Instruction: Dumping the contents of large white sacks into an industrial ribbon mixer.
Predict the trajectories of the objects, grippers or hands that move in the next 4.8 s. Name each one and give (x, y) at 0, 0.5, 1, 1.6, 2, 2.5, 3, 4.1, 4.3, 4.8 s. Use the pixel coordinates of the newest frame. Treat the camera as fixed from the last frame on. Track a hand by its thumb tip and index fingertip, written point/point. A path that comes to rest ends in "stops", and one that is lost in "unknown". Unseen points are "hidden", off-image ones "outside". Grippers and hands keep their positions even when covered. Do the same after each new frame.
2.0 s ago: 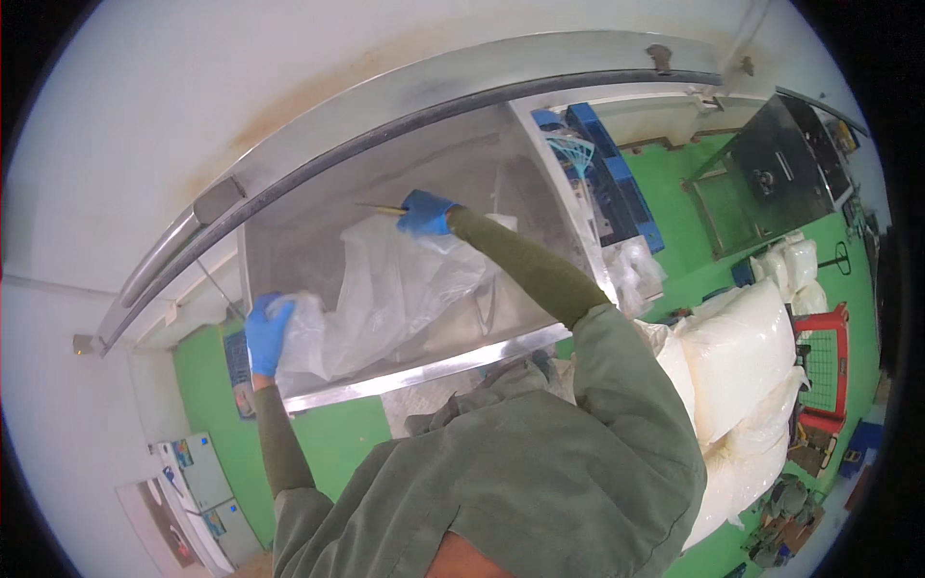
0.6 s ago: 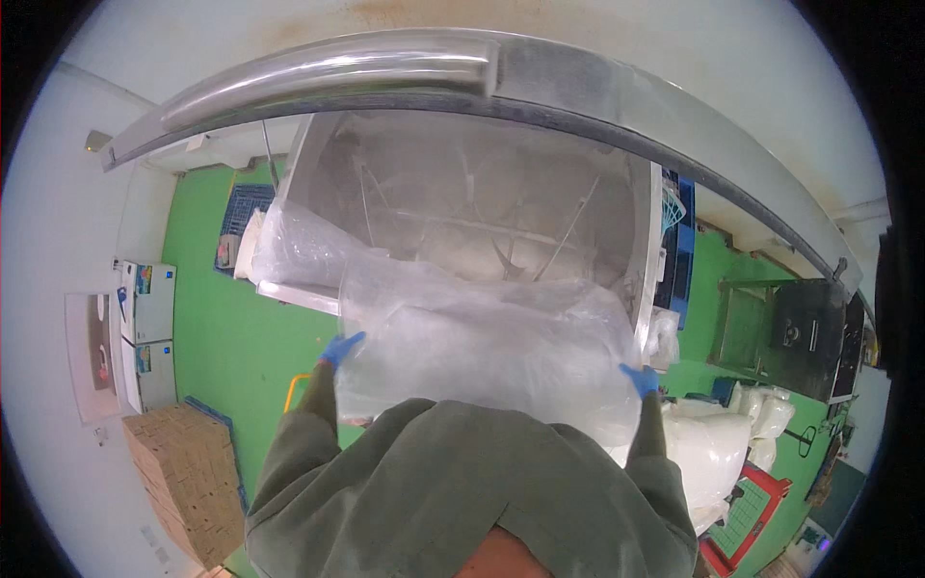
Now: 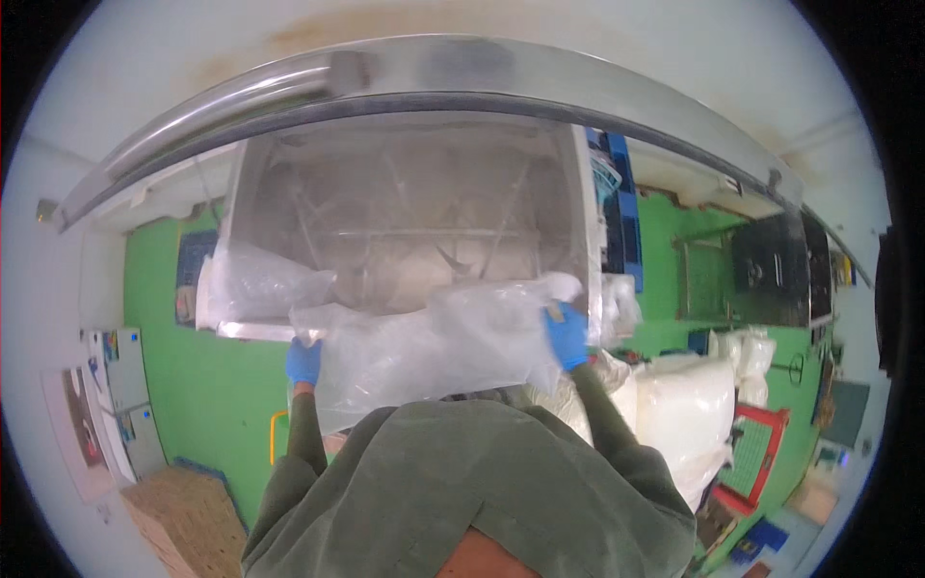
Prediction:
yellow utility knife: (555, 311) (478, 314) (562, 254) (636, 199) (541, 189) (391, 241) hidden (601, 354) (615, 356) (623, 364)
empty translucent plastic bag: (434, 344) (461, 309) (427, 333) (351, 290) (308, 296) (243, 263) (278, 281) stops
large white plastic sack: (590, 390) (590, 390) (590, 390) (590, 390) (590, 390) (590, 390) (590, 390) (590, 390) (591, 439) (584, 448)
left hand: (319, 351)/(304, 347) (449, 335)/(448, 322) (295, 306)/(297, 309) (190, 317)/(187, 303) (142, 301)/(143, 307) (341, 285)/(331, 288) (485, 277)/(494, 291) (597, 364)/(584, 365) (611, 376)/(598, 367) (627, 382)/(617, 362)
right hand: (546, 310)/(551, 303) (470, 322)/(472, 312) (616, 296)/(608, 290) (617, 209)/(611, 205) (529, 210)/(528, 204) (379, 252)/(392, 257) (482, 277)/(486, 276) (536, 490)/(529, 493) (565, 515)/(555, 525) (589, 519)/(579, 530)

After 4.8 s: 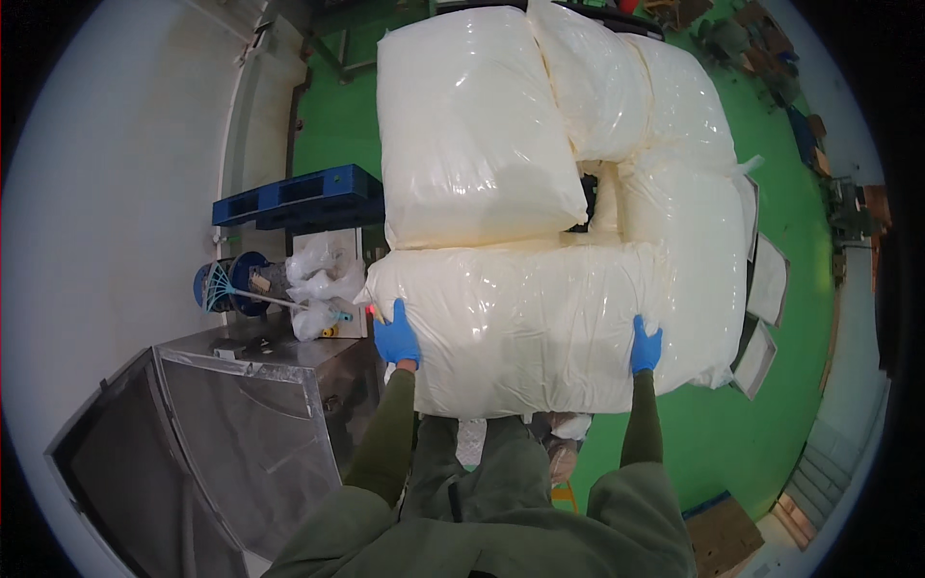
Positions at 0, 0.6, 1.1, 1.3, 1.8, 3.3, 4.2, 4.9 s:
yellow utility knife: (377, 314) (397, 394) (313, 545) outside outside (279, 527) (286, 466) hidden
large white plastic sack: (517, 329) (513, 374) (439, 451) (364, 490) (344, 477) (327, 516) (326, 506) (335, 496)
left hand: (402, 304)/(380, 315) (424, 399)/(412, 408) (339, 545)/(341, 546) outside (339, 571)/(349, 574) (298, 553)/(292, 557) (302, 550)/(301, 555) (306, 541)/(308, 545)
right hand: (639, 319)/(659, 322) (630, 375)/(632, 381) (621, 399)/(623, 380) (414, 426)/(424, 393) (280, 386)/(305, 355) (272, 520)/(274, 512) (279, 460)/(278, 453) (267, 299)/(267, 291)

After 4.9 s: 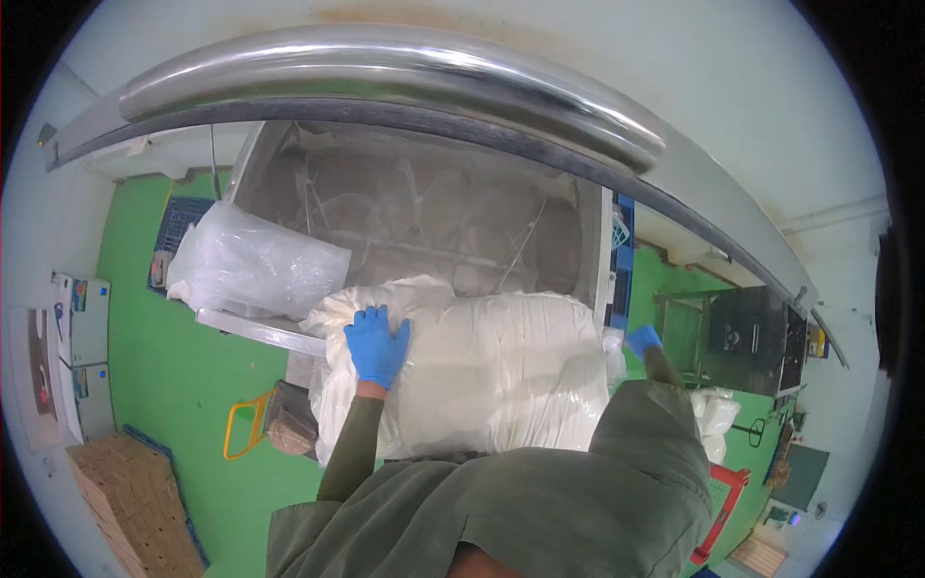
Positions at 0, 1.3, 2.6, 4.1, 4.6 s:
yellow utility knife: hidden hidden (606, 421) (641, 376) (662, 391)
large white plastic sack: (462, 373) (472, 383) (460, 387) (467, 299) (488, 285)
left hand: (405, 324)/(385, 312) (435, 384)/(420, 373) (301, 374)/(316, 366) (308, 152)/(314, 144) (326, 179)/(327, 168)
right hand: (625, 342)/(627, 341) (592, 416)/(582, 429) (595, 423)/(586, 434) (620, 381)/(616, 396) (642, 390)/(635, 400)

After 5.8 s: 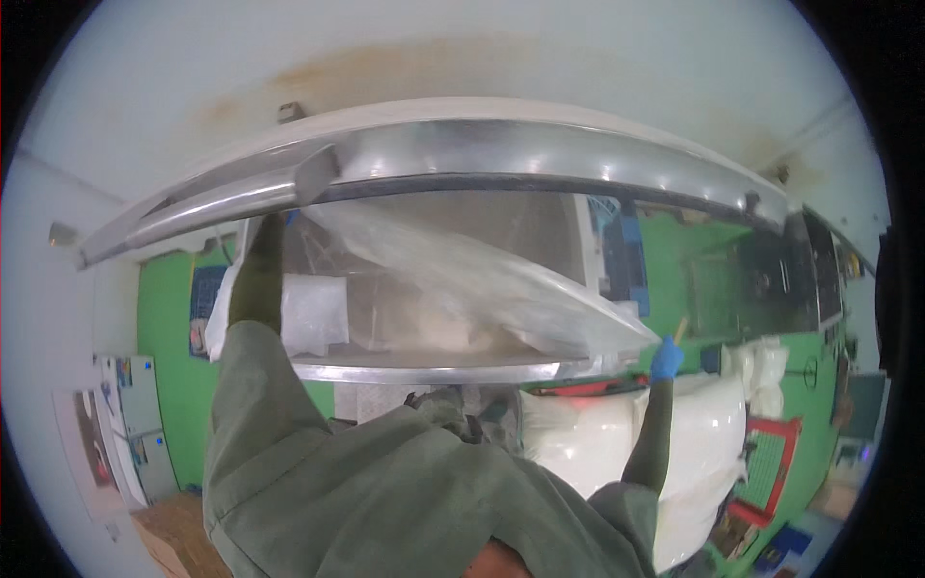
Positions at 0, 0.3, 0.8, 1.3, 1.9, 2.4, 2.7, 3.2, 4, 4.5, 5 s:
yellow utility knife: (681, 329) (674, 318) (687, 330) (699, 346) (541, 259) (591, 341) (595, 358) (544, 345) (528, 318) (411, 398) (571, 319)
large white plastic sack: (477, 282) (476, 280) (480, 295) (481, 302) (484, 327) (516, 346) (514, 358) (546, 326) (544, 325) (475, 339) (414, 345)
left hand: (279, 178)/(278, 176) (278, 205)/(281, 203) (274, 191)/(279, 195) (314, 187)/(325, 197) (341, 262)/(363, 274) (495, 292)/(476, 303) (494, 295)/(482, 305) (496, 281)/(495, 274) (531, 245)/(516, 257) (378, 332)/(378, 335) (283, 347)/(284, 345)
right hand: (664, 336)/(661, 341) (656, 329)/(653, 336) (666, 334)/(663, 337) (682, 349)/(683, 354) (510, 288)/(512, 288) (569, 358)/(569, 348) (572, 373)/(571, 366) (533, 364)/(534, 348) (519, 336)/(527, 324) (420, 406)/(417, 387) (579, 336)/(582, 329)

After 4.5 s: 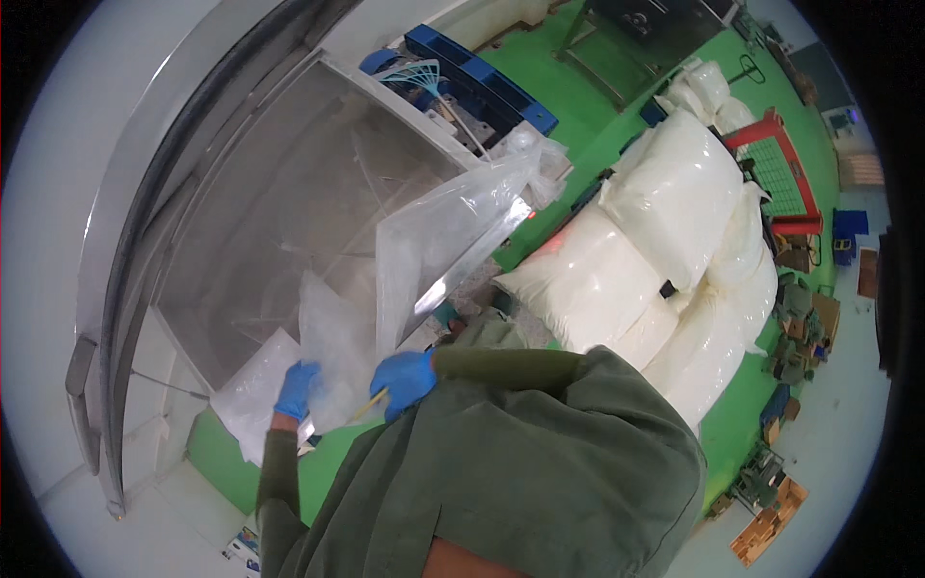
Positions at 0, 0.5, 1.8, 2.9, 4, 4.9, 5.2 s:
yellow utility knife: (371, 402) (468, 203) (527, 116) (280, 299) (509, 250) (410, 398) (432, 373)
large white plastic sack: (387, 303) (347, 351) (365, 338) (225, 408) hidden (322, 357) (322, 357)
large white plastic sack: (676, 195) (676, 195) (676, 195) (676, 195) (676, 195) (681, 180) (700, 200)
left hand: (315, 367)/(319, 367) (275, 435)/(275, 433) (248, 421)/(246, 412) (244, 376)/(233, 382) (507, 273)/(502, 286) (433, 372)/(423, 380) (450, 361)/(441, 369)
right hand: (382, 403)/(371, 386) (488, 211)/(486, 202) (523, 138)/(529, 142) (288, 315)/(294, 315) (563, 335)/(568, 333) (596, 193)/(597, 188) (620, 221)/(620, 222)

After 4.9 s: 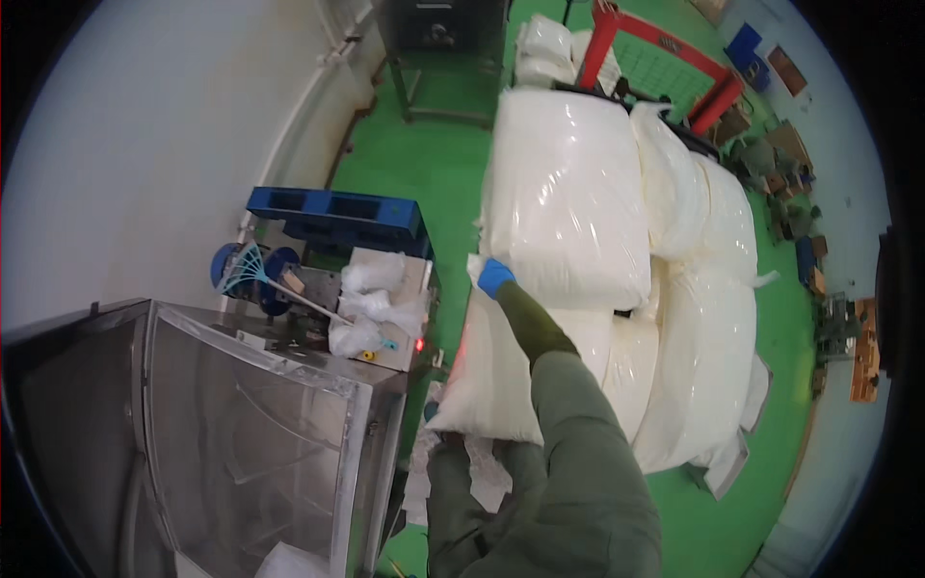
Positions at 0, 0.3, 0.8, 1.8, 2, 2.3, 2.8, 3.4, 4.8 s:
yellow utility knife: (396, 568) (396, 550) (396, 504) (422, 396) (427, 376) (372, 440) (336, 528) outside (274, 545)
large white plastic sack: (567, 199) (603, 206) (576, 308) (574, 386) (566, 416) (521, 465) (319, 557) (309, 533) (302, 571)
left hand: (407, 540)/(404, 547) (417, 527)/(416, 533) (411, 518)/(409, 514) (454, 344)/(465, 343) (438, 390)/(448, 392) (398, 459)/(403, 456) outside/(308, 577) outside/(314, 575) (277, 560)/(280, 563)
right hand: (491, 276)/(491, 267) (532, 291)/(535, 290) (633, 432)/(633, 434) (661, 421)/(655, 421) (657, 458)/(654, 456) (680, 497)/(697, 480) (482, 509)/(484, 491) (346, 406)/(349, 389) (266, 538)/(268, 530)

